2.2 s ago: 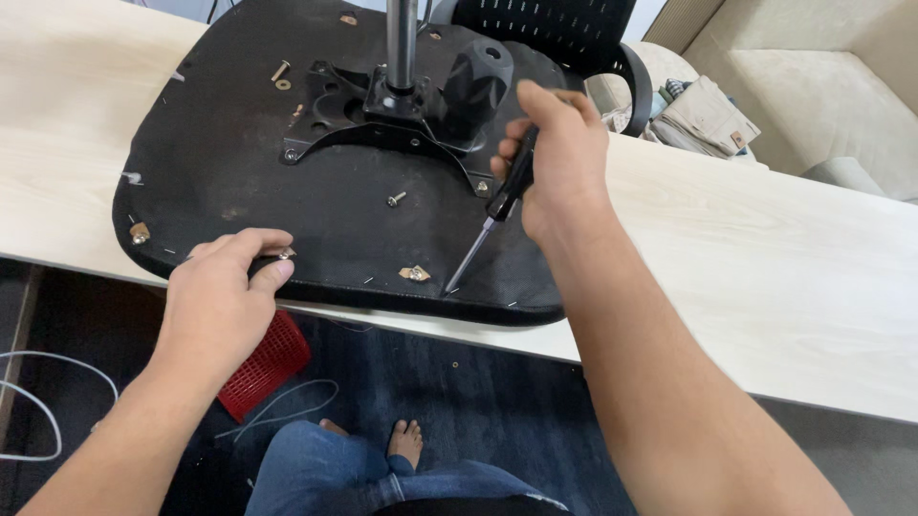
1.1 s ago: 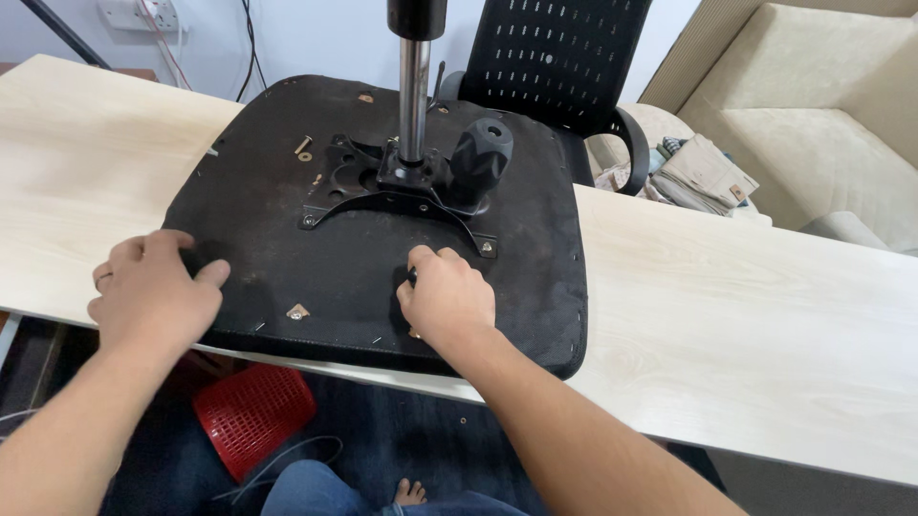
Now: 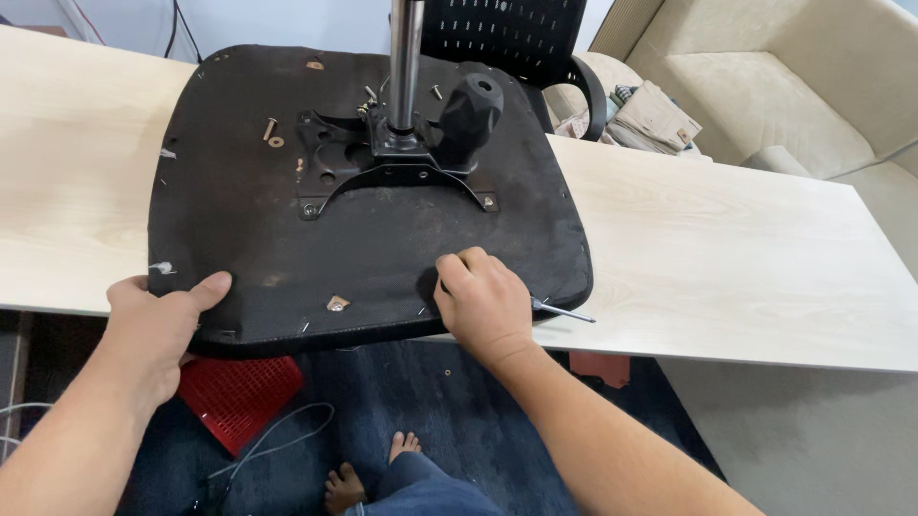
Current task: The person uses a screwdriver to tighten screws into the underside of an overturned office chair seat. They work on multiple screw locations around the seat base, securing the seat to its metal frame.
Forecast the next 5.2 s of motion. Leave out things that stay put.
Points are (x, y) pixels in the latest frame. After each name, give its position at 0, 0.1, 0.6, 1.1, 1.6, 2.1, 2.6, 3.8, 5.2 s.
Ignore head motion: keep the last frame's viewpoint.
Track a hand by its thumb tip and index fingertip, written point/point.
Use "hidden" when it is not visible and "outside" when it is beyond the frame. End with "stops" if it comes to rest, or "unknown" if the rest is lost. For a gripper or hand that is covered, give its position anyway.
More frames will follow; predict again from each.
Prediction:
black office chair seat with metal base: (366, 198) (370, 203) (377, 224) (383, 233) stops
black-handled screwdriver: (536, 305) (542, 304) (584, 301) (428, 318) (406, 319) (407, 315) (415, 313) (413, 316) (419, 300)
left hand: (220, 280)/(159, 287) (232, 285)/(166, 291) (294, 344)/(194, 362) (330, 254)/(331, 223) (331, 254)/(337, 239) (339, 256)/(336, 245) (336, 270)/(340, 243) (336, 257)/(333, 246) (313, 243)/(330, 223)
right hand: (441, 281)/(444, 272) (447, 280)/(449, 271) (495, 271)/(496, 264) (359, 250)/(360, 247) (338, 241)/(343, 241) (341, 239)/(348, 239) (343, 241)/(348, 242) (340, 239)/(348, 244) (348, 224)/(346, 230)

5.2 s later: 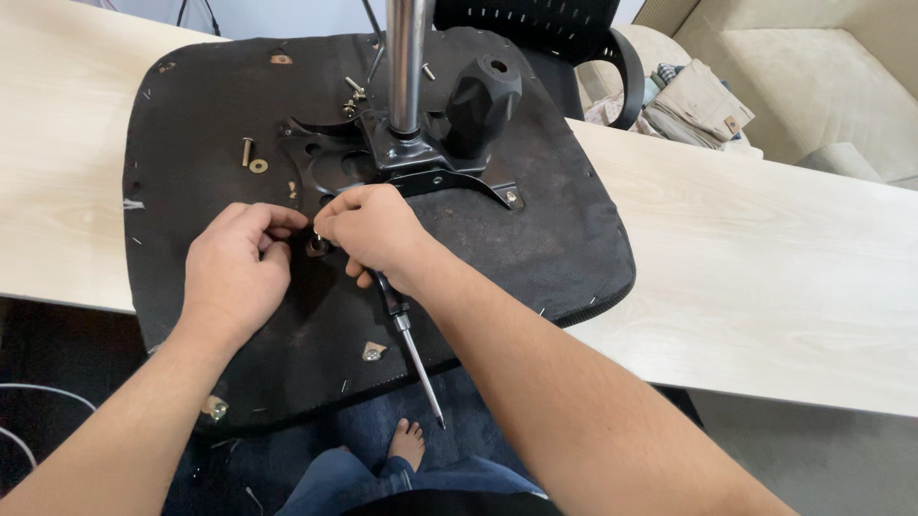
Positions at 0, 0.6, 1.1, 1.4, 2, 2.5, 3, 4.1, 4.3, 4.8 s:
black-handled screwdriver: (397, 312) (392, 316) (373, 169) (353, 149) (304, 165) (304, 172) (302, 164) (301, 144) (304, 146) (311, 147)
left hand: (279, 246)/(299, 223) (321, 260)/(305, 235) (321, 251)/(307, 233) (324, 251)/(309, 237) (327, 249)/(317, 235) stops
right hand: (318, 225)/(318, 231) (310, 234)/(326, 233) (370, 56)/(382, 38) (357, 23)/(378, 3) (252, 84)/(244, 19) (258, 94)/(224, 20) (269, 100)/(234, 30) (315, 77)/(266, 41) (273, 72)/(255, 34) (264, 64)/(285, 31)

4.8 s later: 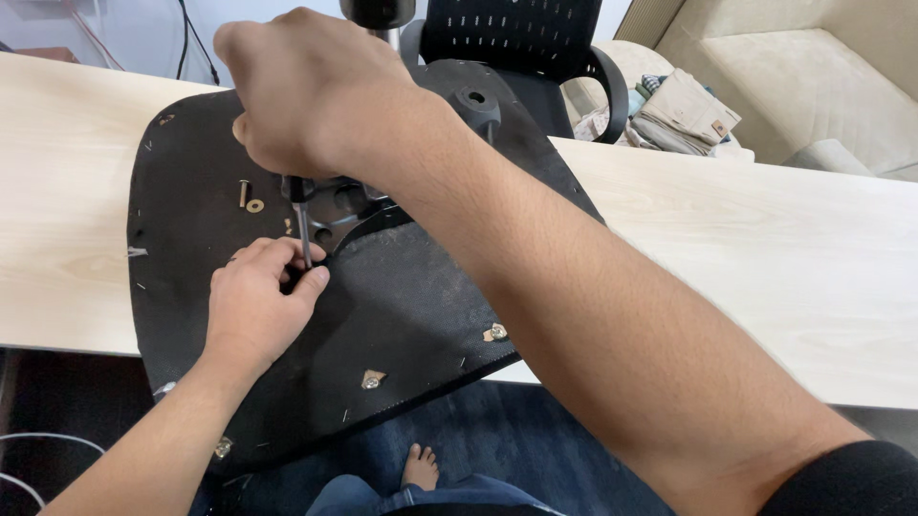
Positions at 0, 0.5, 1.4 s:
black-handled screwdriver: (297, 188) (301, 197) (291, 213)
right hand: (250, 117)/(268, 86) (281, 106)/(248, 77) (220, 121)/(203, 125)

